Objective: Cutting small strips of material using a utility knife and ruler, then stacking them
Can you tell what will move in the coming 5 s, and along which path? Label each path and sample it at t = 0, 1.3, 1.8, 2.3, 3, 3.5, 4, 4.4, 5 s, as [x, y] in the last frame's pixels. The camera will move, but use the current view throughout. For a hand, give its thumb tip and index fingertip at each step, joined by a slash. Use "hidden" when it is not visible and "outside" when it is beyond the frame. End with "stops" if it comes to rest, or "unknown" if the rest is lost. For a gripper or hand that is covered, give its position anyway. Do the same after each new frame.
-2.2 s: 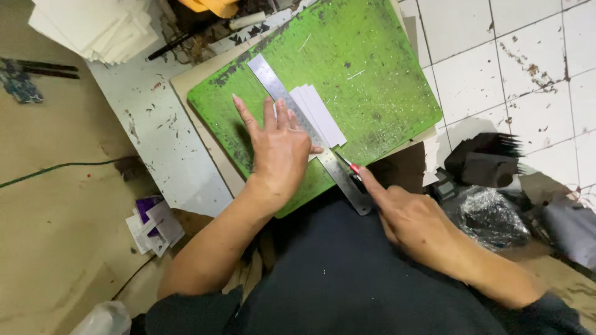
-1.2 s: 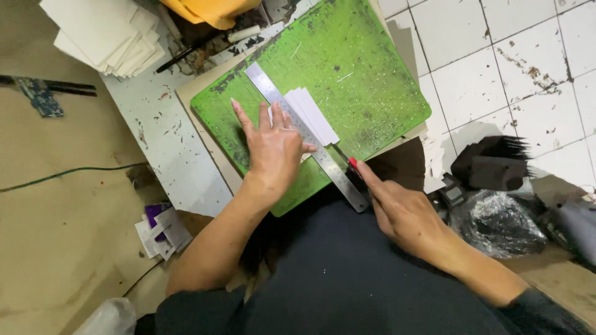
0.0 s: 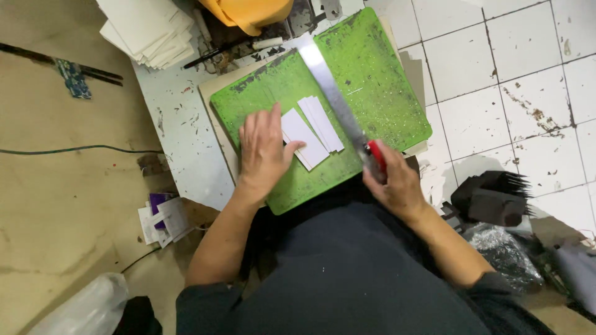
steel ruler: [339, 105] [366, 65] stops
red utility knife: [376, 158] [386, 110] stops
stack of narrow white cards: [304, 140] [298, 162] [329, 171] [390, 176] [391, 175] [345, 169] [296, 156] [212, 150] [183, 120]
bunch of thin white paper strips: [321, 124] [321, 113] [360, 136] [524, 189] hidden hidden hidden hidden hidden
yellow rubber band: hidden [303, 171] [330, 181] [378, 186] [380, 187] [341, 182] [299, 181] hidden hidden
left hand: [303, 147]/[278, 107] [276, 171]/[268, 163] [304, 173]/[298, 163] [363, 172]/[357, 158] [363, 173]/[358, 160] [330, 167]/[324, 158] [277, 157]/[272, 151] [202, 160]/[194, 156] [179, 133]/[167, 136]
right hand: [362, 171]/[373, 144] [340, 142]/[330, 117] [376, 169]/[359, 157] [514, 204]/[546, 189] [506, 178]/[516, 173] [360, 192]/[359, 188] [319, 194]/[317, 190] [303, 210]/[303, 210] [325, 169]/[321, 164]

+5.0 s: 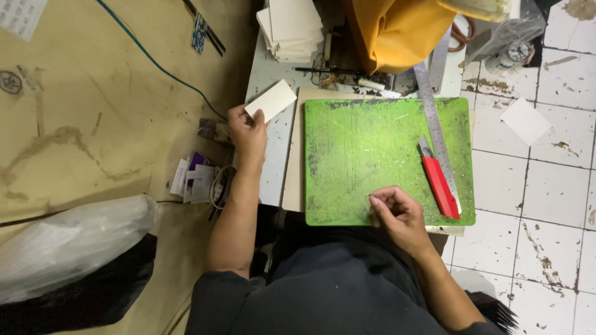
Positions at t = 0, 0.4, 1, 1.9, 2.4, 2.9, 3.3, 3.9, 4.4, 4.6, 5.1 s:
stack of narrow white cards: [271, 101] [286, 99] [286, 99] [286, 99] [274, 104] [276, 103] stops
stack of wide white cards: [294, 17] [294, 17] [300, 4] [382, 161] [390, 163] [391, 163] [395, 162] [375, 166] [388, 165] [388, 166] [383, 171]
single narrow white card: hidden hidden hidden hidden [275, 104] [277, 103] [278, 102] [361, 176] [357, 187] [354, 185] [369, 182]
left hand: [260, 110]/[247, 108] [285, 41]/[268, 34] [316, 22]/[277, 1] [310, 114]/[291, 100] [269, 111]/[257, 102] [279, 116]/[261, 101] [277, 115]/[262, 104] [362, 172]/[350, 143] [351, 192]/[342, 164] [346, 194]/[338, 169] [359, 184]/[346, 172]
right hand: [373, 200]/[371, 195] [381, 195]/[381, 183] [394, 193]/[394, 182] [389, 178]/[390, 171] [400, 180]/[399, 173] [401, 181]/[402, 175] [405, 179]/[406, 172] [384, 187]/[388, 173] [399, 185]/[406, 183] [398, 181]/[405, 181] [400, 182]/[396, 178]

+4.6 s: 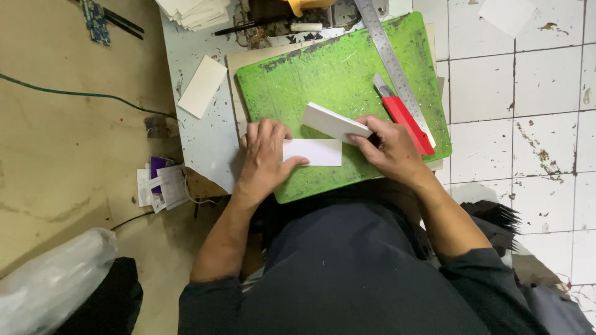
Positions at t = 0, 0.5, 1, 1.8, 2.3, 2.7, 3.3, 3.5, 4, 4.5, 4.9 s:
red utility knife: [403, 116] [403, 116] [403, 116] [403, 116] [403, 116] [403, 116] [403, 116] [402, 118] [366, 132] stops
stack of wide white cards: [336, 124] [326, 135] [327, 141] [332, 139] [337, 139] [333, 149] [332, 151] [321, 144] [306, 130] [309, 124] [315, 123]
yellow rubber band: hidden hidden hidden hidden hidden [359, 150] [348, 152] [337, 143] [318, 126] [320, 118] [328, 117]
left hand: [305, 163]/[288, 140] [311, 152]/[291, 144] [315, 146]/[305, 139] [323, 158]/[321, 144] [322, 148]/[326, 148] [337, 155]/[335, 148] [343, 145]/[339, 139] [326, 136]/[321, 126] [309, 132]/[299, 117] [316, 127]/[299, 112] [322, 125]/[305, 112]
right hand: [351, 138]/[358, 136] [347, 143]/[344, 137] [359, 151]/[358, 123] [356, 145]/[352, 125] [361, 147]/[352, 122] [349, 161]/[372, 114] [356, 149]/[366, 130] [388, 130]/[410, 105] [407, 114]/[424, 98] [338, 149]/[342, 149] [340, 150]/[342, 155]

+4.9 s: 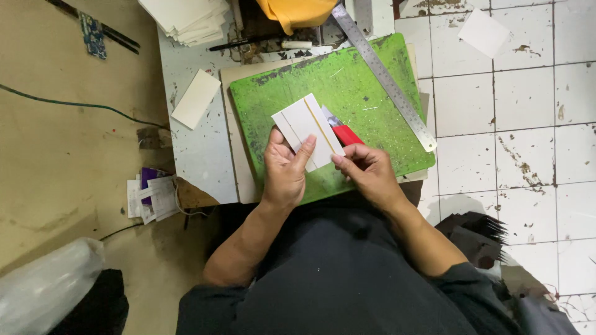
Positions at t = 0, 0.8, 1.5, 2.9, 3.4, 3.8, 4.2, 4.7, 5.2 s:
steel ruler: [383, 78] [383, 78] [399, 83] [352, 153] [356, 148] [335, 148] [331, 151] [345, 152] [333, 151]
stack of wide white cards: [308, 132] [335, 156] [300, 135] [304, 130] [301, 130] [298, 130] [297, 130] stops
yellow rubber band: [320, 127] [345, 159] [310, 131] [313, 126] [310, 126] [309, 125] [308, 126] stops
left hand: [315, 134]/[298, 122] [340, 163]/[334, 149] [305, 134]/[293, 123] [310, 126]/[294, 119] [308, 126]/[293, 119] [307, 124]/[291, 118] stops
right hand: [332, 158]/[335, 163] [343, 143]/[346, 135] [437, 151]/[434, 136] [377, 209]/[374, 186] [379, 206]/[375, 181] [372, 209]/[366, 187] [367, 212]/[361, 188] [372, 207]/[366, 185] [367, 209]/[361, 188]

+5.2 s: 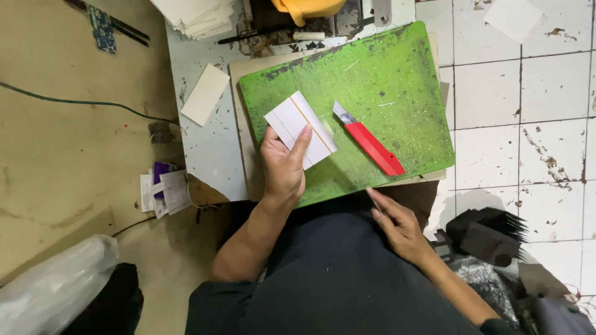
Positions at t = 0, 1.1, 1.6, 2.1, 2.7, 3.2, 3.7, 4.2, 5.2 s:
steel ruler: [342, 152] [333, 157] [352, 145] [342, 153] [389, 121] [394, 121] [393, 111] stops
stack of wide white cards: [300, 129] [304, 135] [301, 134] [299, 137] [308, 145] [322, 168] [337, 157] [339, 144] [333, 146]
yellow rubber band: [311, 125] hidden [314, 130] [312, 130] [315, 146] [332, 175] [341, 172] [337, 159] [333, 161]
left hand: [309, 123]/[293, 119] [302, 138]/[295, 145] [303, 131]/[291, 120] [303, 126]/[289, 118] [305, 137]/[293, 124] [327, 169]/[324, 141] [320, 179]/[301, 131] [310, 163]/[300, 135] [299, 154]/[294, 139]
right hand: [375, 211]/[370, 190] [396, 229]/[389, 212] [384, 215]/[382, 192] [375, 219]/[370, 193] [406, 194]/[415, 171] [420, 178]/[426, 160] [365, 154]/[364, 150] [378, 140]/[370, 139] [374, 144]/[364, 144]

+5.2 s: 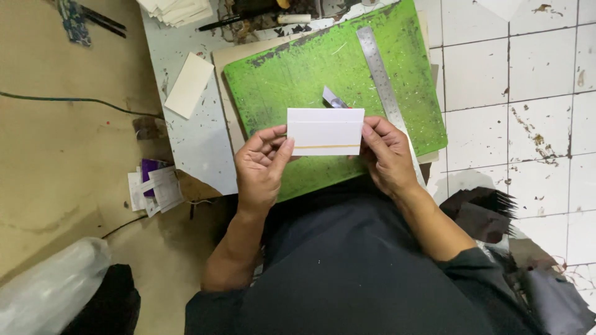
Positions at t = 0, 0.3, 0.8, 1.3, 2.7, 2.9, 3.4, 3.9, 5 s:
steel ruler: [386, 91] [386, 91] [386, 91] [386, 91] [364, 103] [319, 122] [346, 93] [366, 113] [366, 113]
red utility knife: [339, 103] [339, 103] [339, 103] [372, 131] [388, 170] [354, 171] [367, 151] [424, 141] [439, 138]
stack of wide white cards: [325, 131] [307, 134] [304, 127] [305, 123] [297, 120] [296, 120] [298, 118] [317, 127] [363, 139]
yellow rubber band: [325, 146] [303, 149] [297, 140] [297, 132] [296, 135] [296, 131] [292, 129] hidden [346, 142]
left hand: [290, 141]/[284, 126] [273, 134]/[270, 121] [279, 115]/[281, 107] [284, 111]/[280, 96] [307, 140]/[288, 116] [305, 134]/[285, 111] [305, 135]/[276, 101] [314, 137]/[320, 125] [340, 145]/[343, 139]
right hand: [366, 126]/[356, 128] [366, 122]/[355, 114] [369, 129]/[370, 112] [357, 133]/[366, 111] [392, 187]/[398, 159] [362, 195]/[362, 167] [381, 177]/[384, 151] [406, 158]/[412, 138] [360, 144]/[393, 135]

